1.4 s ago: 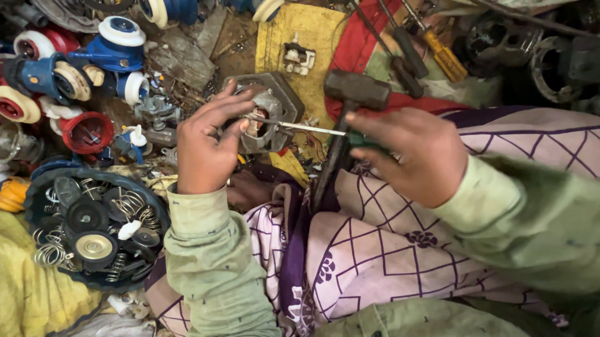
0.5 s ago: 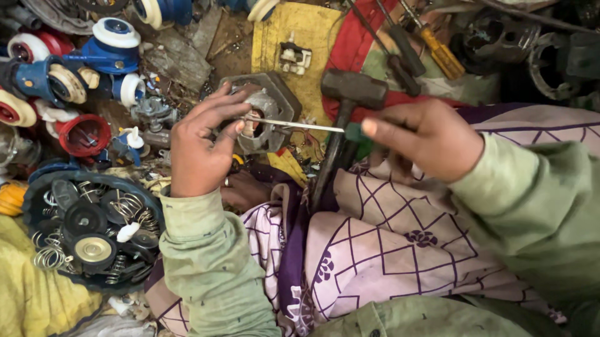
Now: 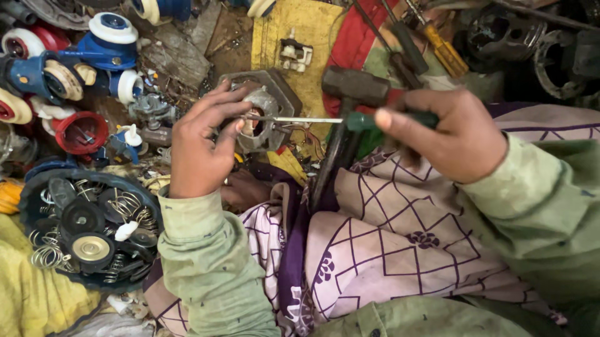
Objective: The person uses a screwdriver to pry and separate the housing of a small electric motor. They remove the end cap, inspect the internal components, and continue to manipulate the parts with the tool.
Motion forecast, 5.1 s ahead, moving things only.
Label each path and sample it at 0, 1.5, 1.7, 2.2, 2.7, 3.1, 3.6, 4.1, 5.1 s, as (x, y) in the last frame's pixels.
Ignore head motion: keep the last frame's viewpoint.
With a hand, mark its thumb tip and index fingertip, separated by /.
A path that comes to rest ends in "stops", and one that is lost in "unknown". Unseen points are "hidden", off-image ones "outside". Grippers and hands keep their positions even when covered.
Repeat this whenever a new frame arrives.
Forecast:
green-handled screwdriver: (337, 121) (343, 88) (343, 89) (342, 91) (342, 93) (342, 93) (342, 94) (343, 95) (350, 65)
left hand: (239, 124)/(248, 105) (259, 126)/(246, 99) (259, 127)/(244, 118) (267, 135)/(241, 113) (254, 124)/(252, 111) (267, 126)/(257, 122) (277, 124)/(264, 120) (289, 125)/(279, 123) (68, 232)/(51, 237)
right hand: (384, 131)/(386, 136) (376, 94)/(374, 80) (377, 95)/(375, 82) (375, 97)/(372, 86) (373, 99)/(370, 86) (372, 101)/(371, 86) (370, 102)/(370, 87) (369, 105)/(370, 88) (381, 58)/(383, 39)

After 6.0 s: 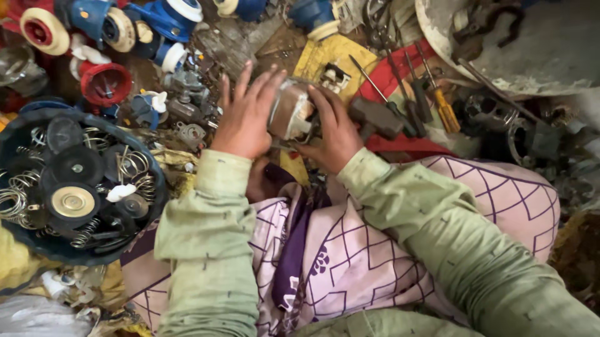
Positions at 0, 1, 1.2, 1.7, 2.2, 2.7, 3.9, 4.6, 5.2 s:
small electric motor: (292, 110) (304, 101) (303, 102) (289, 114) (294, 114) (298, 122) (298, 123) (302, 106) (290, 108)
left hand: (260, 127)/(280, 71) (295, 143)/(279, 63) (296, 133)/(291, 65) (285, 158)/(265, 59) (290, 148)/(276, 77) (289, 161)/(277, 85) (283, 155)/(284, 85) (279, 145)/(286, 75) (293, 147)/(269, 91)
right hand: (291, 147)/(310, 81) (329, 143)/(343, 60) (321, 137)/(326, 67) (329, 143)/(343, 66) (307, 154)/(306, 77) (324, 155)/(316, 87) (318, 164)/(312, 82) (327, 124)/(319, 70) (315, 132)/(326, 68)

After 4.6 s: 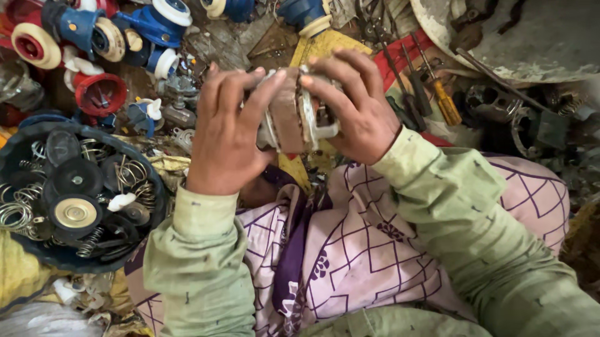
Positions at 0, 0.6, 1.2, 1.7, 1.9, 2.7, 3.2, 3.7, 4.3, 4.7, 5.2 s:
small electric motor: (291, 110) (282, 111) (297, 131) (291, 113) (293, 117) (293, 118) (296, 122) (299, 122) (296, 128) (298, 129) (288, 144)
left hand: (272, 149)/(273, 80) (288, 149)/(260, 94) (306, 164)/(282, 99) (294, 151)/(271, 89) (291, 156)/(282, 82) (294, 140)/(285, 93) (291, 149)/(284, 94) (296, 145)/(286, 99) (292, 160)/(287, 104) (295, 155)/(286, 106) (283, 171)/(281, 111)
right hand: (320, 125)/(305, 73) (309, 134)/(316, 68) (338, 77)/(339, 59) (351, 64)/(357, 41) (356, 58)/(361, 31) (293, 149)/(310, 97) (291, 152)/(324, 85) (299, 152)/(303, 99) (294, 160)/(310, 108) (295, 157)/(309, 112) (294, 175)/(307, 103)

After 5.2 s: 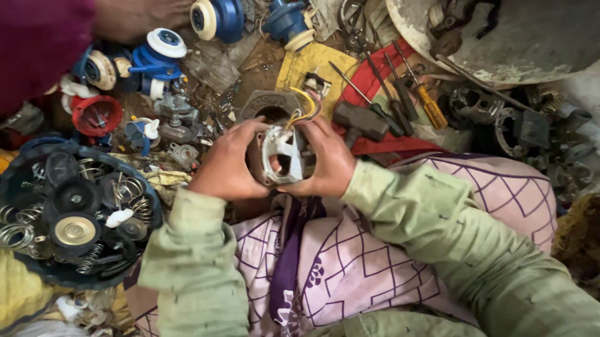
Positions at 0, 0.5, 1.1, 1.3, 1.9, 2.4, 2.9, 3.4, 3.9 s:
small electric motor: (275, 155) (274, 138) (279, 144) (279, 145) (275, 142) stops
left hand: (273, 181)/(267, 124) (268, 160)/(264, 111) (262, 159)/(277, 119) (260, 159)/(275, 119) (259, 162)/(270, 117) (259, 169)/(266, 119) (263, 169)/(269, 118) stops
right hand: (283, 185)/(291, 115) (299, 138)/(327, 67) (332, 85)/(339, 87) (333, 80)/(339, 81) (327, 128)/(311, 114) (310, 126)/(313, 120) (310, 119)/(306, 120) (307, 121)/(305, 125) (309, 115)/(309, 121)

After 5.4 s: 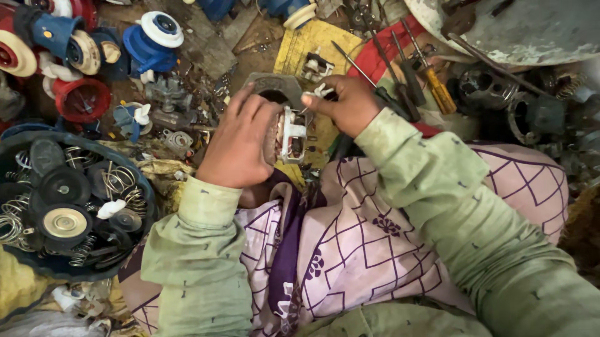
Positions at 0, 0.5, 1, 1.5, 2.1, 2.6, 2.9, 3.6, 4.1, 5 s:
small electric motor: (279, 135) (326, 149) (320, 174) (278, 139) (277, 147) (280, 144) stops
left hand: (265, 156)/(276, 109) (322, 175)/(321, 125) (312, 193)/(312, 151) (280, 164)/(267, 116) (269, 167)/(271, 131) (271, 167)/(269, 129) (273, 162)/(274, 126) (276, 166)/(272, 126) (273, 162)/(273, 126) (275, 159)/(270, 127)
right hand: (299, 101)/(306, 93) (329, 65)/(337, 73) (377, 11)/outside (307, 72)/(303, 62) outside/(391, 7) (301, 83)/(303, 84) (309, 59)/(316, 74) (307, 83)/(301, 83) (314, 55)/(311, 70) (331, 52)/(352, 61)

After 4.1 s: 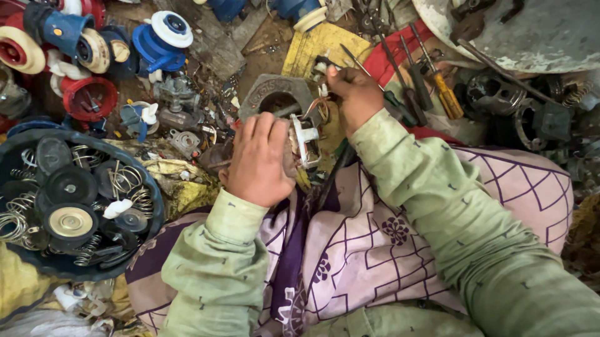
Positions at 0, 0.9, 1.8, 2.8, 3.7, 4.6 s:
small electric motor: (294, 145) (292, 144) (287, 148) (281, 121) (290, 133) (316, 93)
left hand: (283, 164)/(284, 128) (284, 161)/(281, 129) (285, 161)/(275, 128) (296, 154)/(253, 92) (290, 150)/(273, 110) (335, 161)/(253, 79)
right hand: (325, 58)/(322, 73) (343, 55)/(363, 65) (318, 94)/(336, 123) (301, 96)/(314, 86) (295, 114)/(305, 83) (353, 50)/(318, 62)

